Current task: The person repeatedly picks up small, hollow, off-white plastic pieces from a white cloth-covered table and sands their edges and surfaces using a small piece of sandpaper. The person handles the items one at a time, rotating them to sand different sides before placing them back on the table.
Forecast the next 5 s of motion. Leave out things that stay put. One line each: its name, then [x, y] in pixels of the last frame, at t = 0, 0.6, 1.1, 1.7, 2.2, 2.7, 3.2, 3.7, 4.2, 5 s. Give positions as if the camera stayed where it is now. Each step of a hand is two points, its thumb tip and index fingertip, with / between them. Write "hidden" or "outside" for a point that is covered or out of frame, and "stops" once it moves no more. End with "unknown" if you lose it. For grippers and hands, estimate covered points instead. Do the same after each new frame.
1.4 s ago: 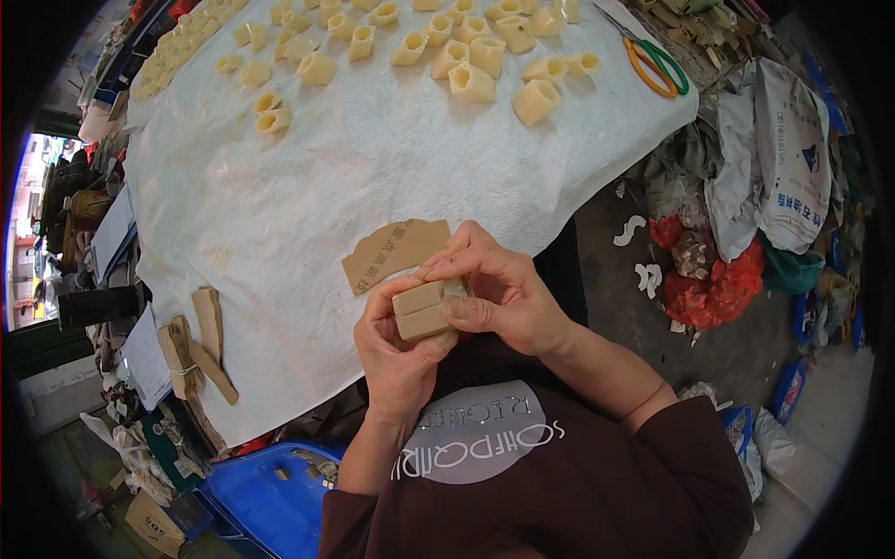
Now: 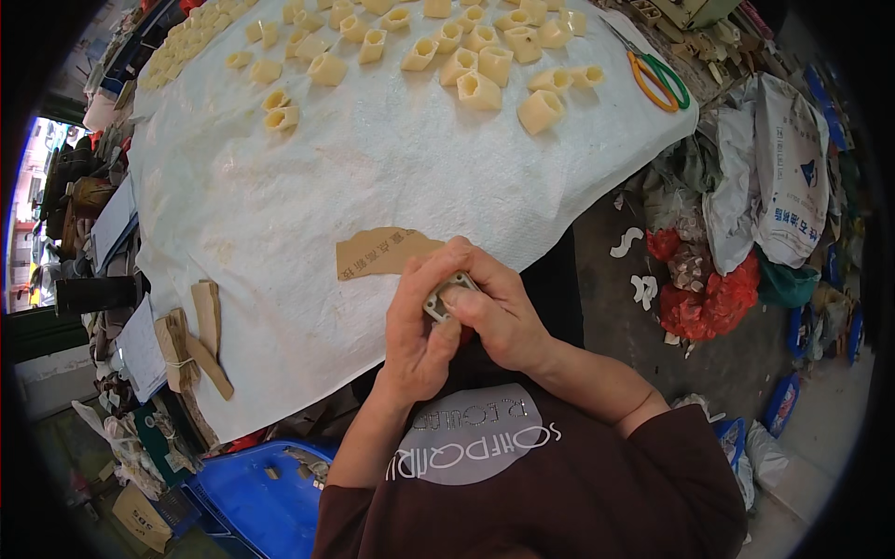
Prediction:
hollow off-white plastic piece wrapped in brown paper: [449, 299] [429, 309] [432, 314] [437, 312] [430, 325] [442, 322] [430, 315] [433, 306] [427, 266] [428, 288]
left hand: [455, 322]/[454, 255] [430, 315]/[457, 280] [397, 295]/[448, 267] [440, 328]/[434, 245] [437, 329]/[451, 259] [407, 297]/[451, 251] [392, 287]/[427, 239] [379, 301]/[411, 242] [419, 292]/[406, 229] [406, 296]/[428, 251]
right hand: [450, 299]/[426, 277] [443, 315]/[424, 286] [439, 337]/[423, 293] [440, 330]/[433, 289] [434, 350]/[426, 325] [454, 296]/[442, 288] [457, 291]/[425, 294] [437, 318]/[416, 285] [454, 287]/[438, 240] [459, 280]/[441, 266]

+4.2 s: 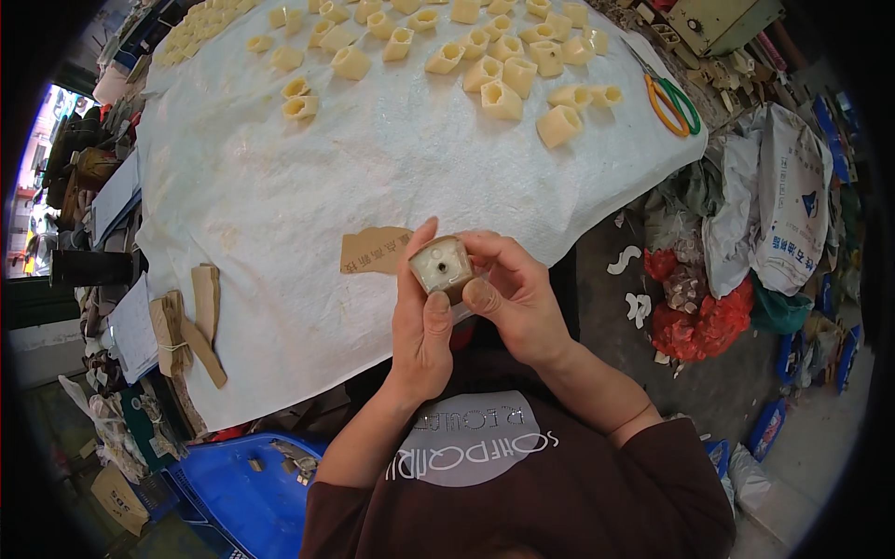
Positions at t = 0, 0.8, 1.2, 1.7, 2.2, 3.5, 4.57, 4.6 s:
hollow off-white plastic piece wrapped in brown paper: [442, 267] [441, 289] [446, 295] [447, 284] [473, 338] [468, 317] [450, 287] [450, 286]
left hand: [434, 292]/[422, 229] [420, 294]/[442, 252] [413, 293]/[444, 261] [433, 292]/[442, 253] [462, 349]/[469, 296] [462, 318]/[477, 274] [409, 281]/[452, 253] [407, 283]/[454, 253]
right hand: [469, 290]/[455, 243] [473, 284]/[456, 268] [469, 294]/[457, 271] [464, 290]/[454, 266] [462, 290]/[452, 312] [482, 288]/[446, 288] [481, 266]/[426, 265] [482, 266]/[425, 266]

